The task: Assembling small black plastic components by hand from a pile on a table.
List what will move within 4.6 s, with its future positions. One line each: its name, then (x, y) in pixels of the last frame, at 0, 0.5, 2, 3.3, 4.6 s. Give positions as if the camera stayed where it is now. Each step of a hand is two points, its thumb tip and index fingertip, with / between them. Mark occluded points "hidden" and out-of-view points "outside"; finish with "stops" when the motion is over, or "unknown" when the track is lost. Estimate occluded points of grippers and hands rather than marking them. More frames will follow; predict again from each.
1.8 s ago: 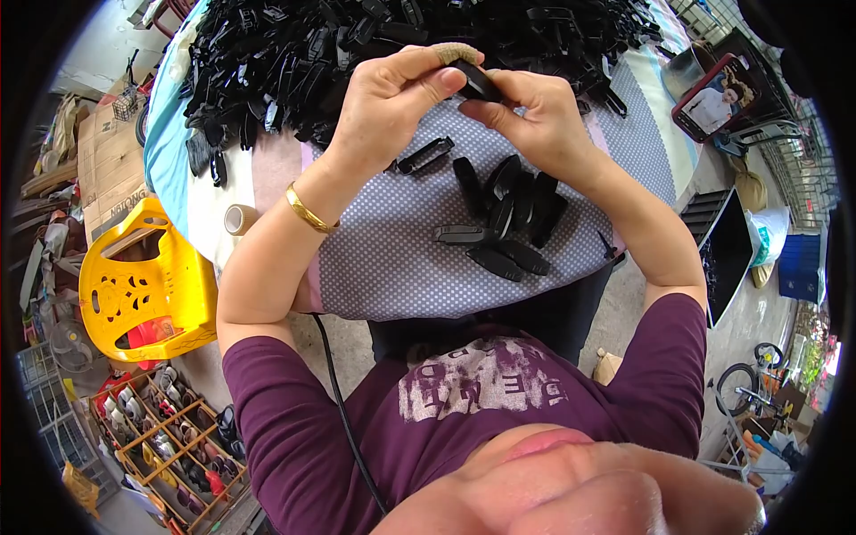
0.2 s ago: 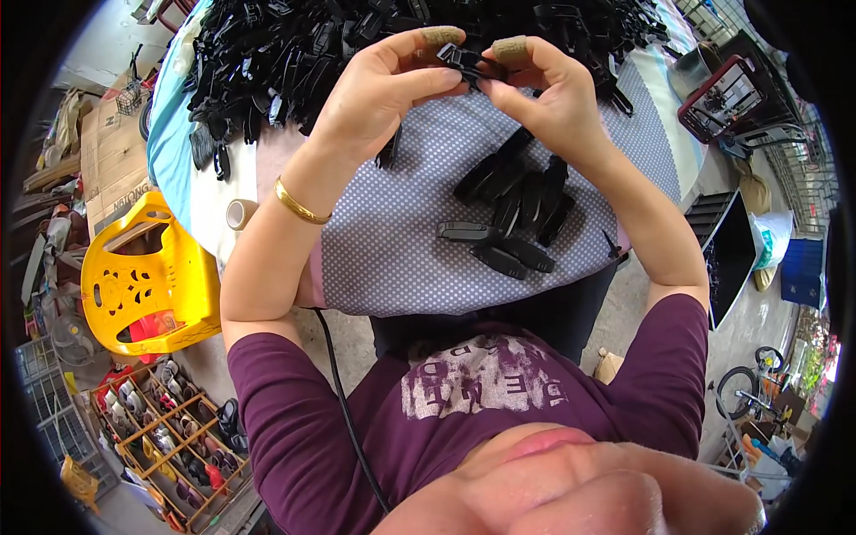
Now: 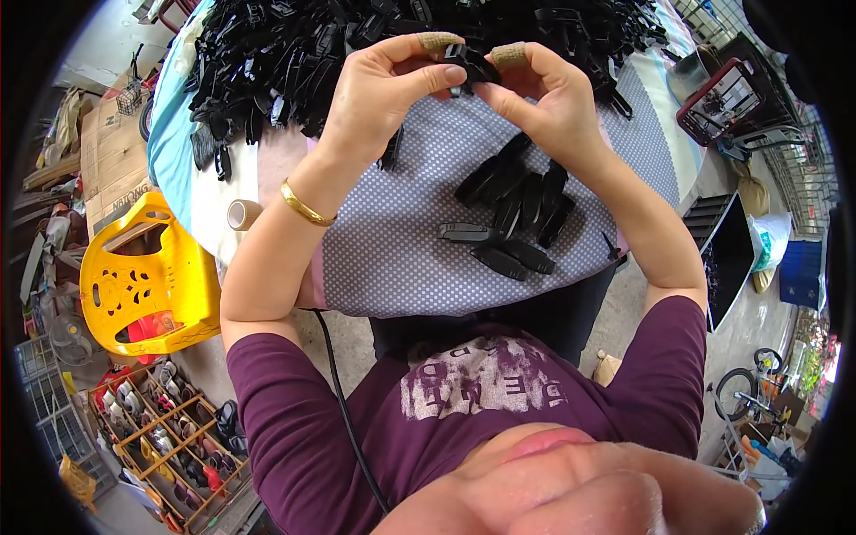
black plastic clip: (469, 67) (476, 77) (484, 165) (484, 165) hidden
black plastic clip: hidden hidden (484, 62) (476, 73) (494, 179)
left hand: (454, 71)/(458, 43) (458, 70)/(471, 47) (439, 42)/(457, 68) (463, 69)/(470, 46) (507, 199)/(508, 167)
right hand: (481, 94)/(484, 62) (471, 114)/(469, 84) (492, 80)/(493, 46) (480, 98)/(496, 70) (569, 112)/(564, 89)

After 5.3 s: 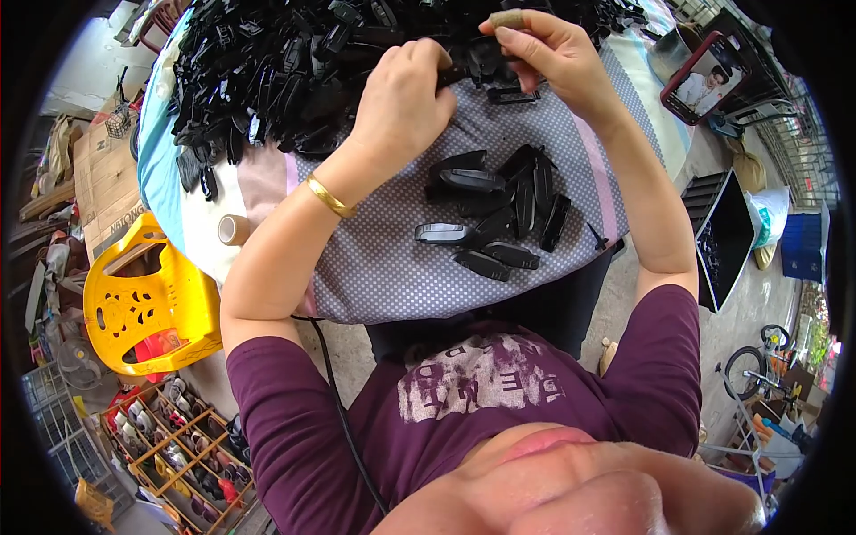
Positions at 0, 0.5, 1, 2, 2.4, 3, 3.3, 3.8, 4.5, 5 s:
black plastic clip: (510, 48) (480, 49) (473, 47) (444, 140) (441, 168) stops
black plastic clip: (512, 95) (512, 95) (512, 95) (512, 95) (518, 118) (460, 39) (462, 41) (479, 60) (454, 144) (454, 144)
black plastic clip: hidden hidden hidden hidden hidden hidden hidden hidden (520, 78) (538, 10)
left hand: (445, 86)/(440, 61) (463, 50)/(470, 31) (455, 47)/(456, 36) (462, 117)/(464, 89) (492, 65)/(476, 60) (452, 49)/(444, 13) (457, 50)/(455, 17) (459, 50)/(473, 26) (484, 76)/(480, 57) (474, 34)/(481, 14)
right hand: (499, 47)/(487, 37) (491, 41)/(479, 32) (490, 44)/(477, 28) (521, 73)/(514, 54) (526, 123)/(507, 100) (478, 63)/(472, 30) (475, 67)/(476, 34) (460, 88)/(464, 66) (538, 94)/(523, 65) (532, 12)/outside

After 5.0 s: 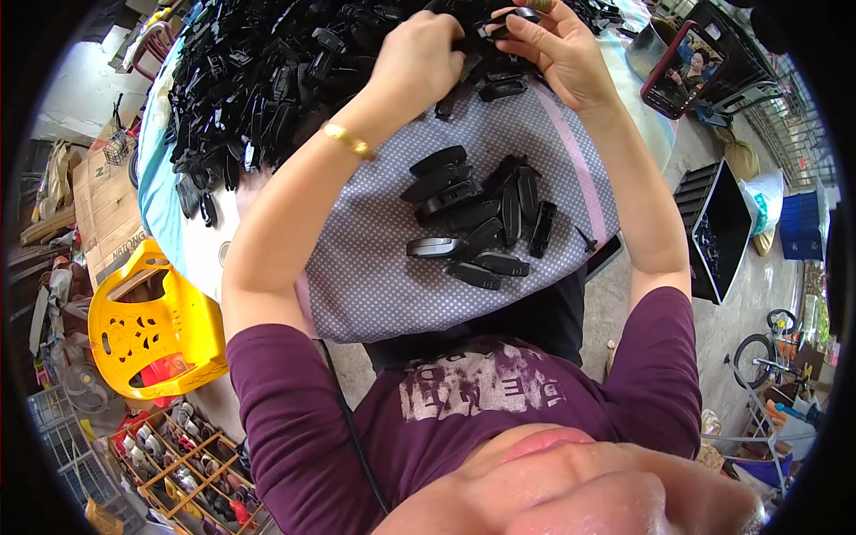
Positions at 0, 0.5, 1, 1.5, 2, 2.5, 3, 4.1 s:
black plastic clip: (508, 21) (449, 50) (450, 60) (465, 77) (464, 168) (464, 168) (464, 168) hidden
black plastic clip: hidden hidden hidden hidden (459, 81) (473, 58) (453, 56) (454, 193)
left hand: (451, 51)/(456, 31) (435, 57)/(437, 38) (438, 55)/(442, 30) (464, 94)/(477, 69) (420, 63)/(404, 48) (439, 58)/(435, 34) (448, 61)/(451, 39) (485, 136)/(482, 109)
right hand: (503, 24)/(504, 6) (464, 65)/(462, 42) (454, 77)/(457, 52) (463, 103)/(450, 78) (458, 99)/(442, 72) (476, 53)/(461, 37) (472, 60)/(467, 44) (502, 95)/(488, 67)

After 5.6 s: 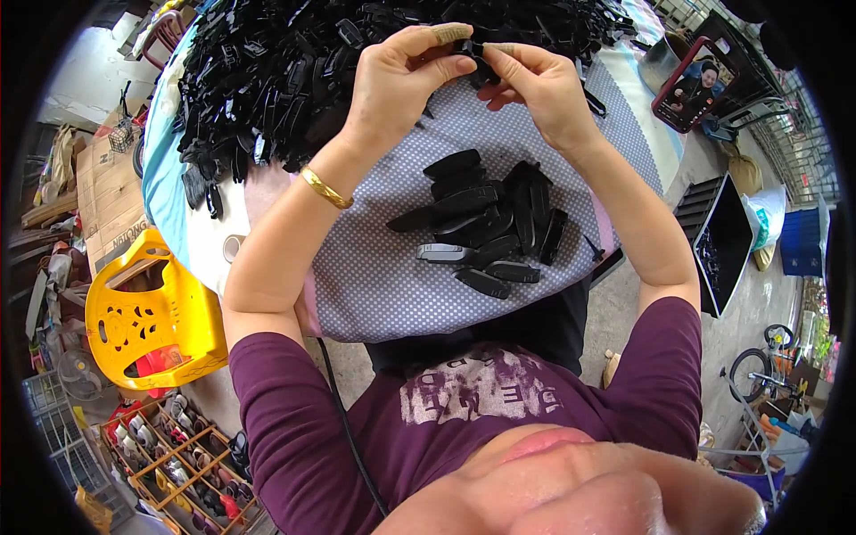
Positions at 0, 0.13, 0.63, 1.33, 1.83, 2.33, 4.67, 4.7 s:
black plastic clip: (479, 66) (477, 53) (481, 65) (507, 171) (507, 171) (507, 171) hidden hidden
black plastic clip: hidden hidden hidden hidden (483, 41) (474, 60) (508, 155) (508, 155)
left hand: (467, 64)/(469, 34) (461, 54)/(463, 22) (464, 56)/(478, 38) (485, 122)/(477, 100) (464, 77)/(449, 44) (461, 69)/(465, 52) (448, 40)/(455, 28) (444, 38)/(454, 27)
right hand: (488, 58)/(469, 54) (485, 56)/(480, 43) (467, 97)/(467, 77) (493, 89)/(486, 70) (502, 42)/(501, 13) (491, 77)/(484, 46) (499, 69)/(480, 48) (495, 69)/(475, 48)

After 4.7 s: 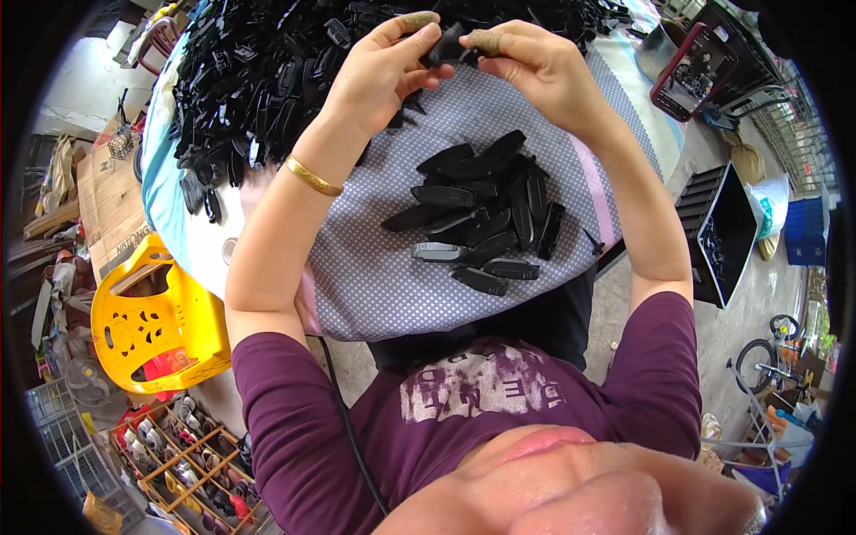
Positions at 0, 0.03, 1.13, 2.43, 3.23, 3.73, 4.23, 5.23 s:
black plastic clip: (448, 45) (443, 47) (469, 49) (470, 150) stops
black plastic clip: hidden hidden hidden (480, 70) (461, 50) (467, 62) (493, 156) (482, 176)
left hand: (436, 35)/(443, 23) (432, 33)/(442, 22) (465, 58)/(462, 28) (404, 86)/(419, 75) (452, 51)/(454, 27) (451, 49)/(467, 29) (504, 178)/(526, 142) (441, 49)/(444, 19)
right hand: (490, 62)/(469, 41) (486, 62)/(464, 41) (487, 49)/(475, 39) (475, 73)/(476, 58) (468, 69)/(468, 38) (455, 96)/(457, 75) (559, 80)/(570, 65) (491, 42)/(472, 28)

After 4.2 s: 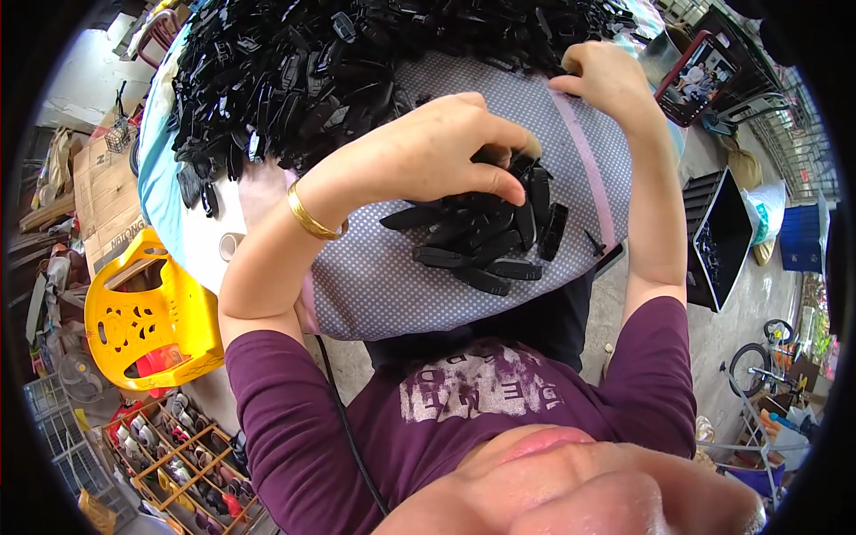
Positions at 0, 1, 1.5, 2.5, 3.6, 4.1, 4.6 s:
black plastic clip: (492, 156) (481, 176) (481, 176) hidden hidden hidden hidden
black plastic clip: hidden (468, 38) (469, 42) (484, 118) stops
black plastic clip: hidden hidden hidden (495, 83) (468, 47) (470, 46) (475, 57)
left hand: (503, 178)/(525, 143) (442, 49)/(445, 19) (454, 47)/(455, 19) (479, 87)/(474, 66) (462, 61)/(460, 40) (458, 57)/(458, 25) (453, 49)/(468, 25)
right hand: (557, 81)/(568, 66) (492, 42)/(472, 28) (474, 53)/(472, 34) (511, 77)/(488, 65) (492, 53)/(477, 30) (481, 56)/(464, 41) (462, 86)/(468, 69)

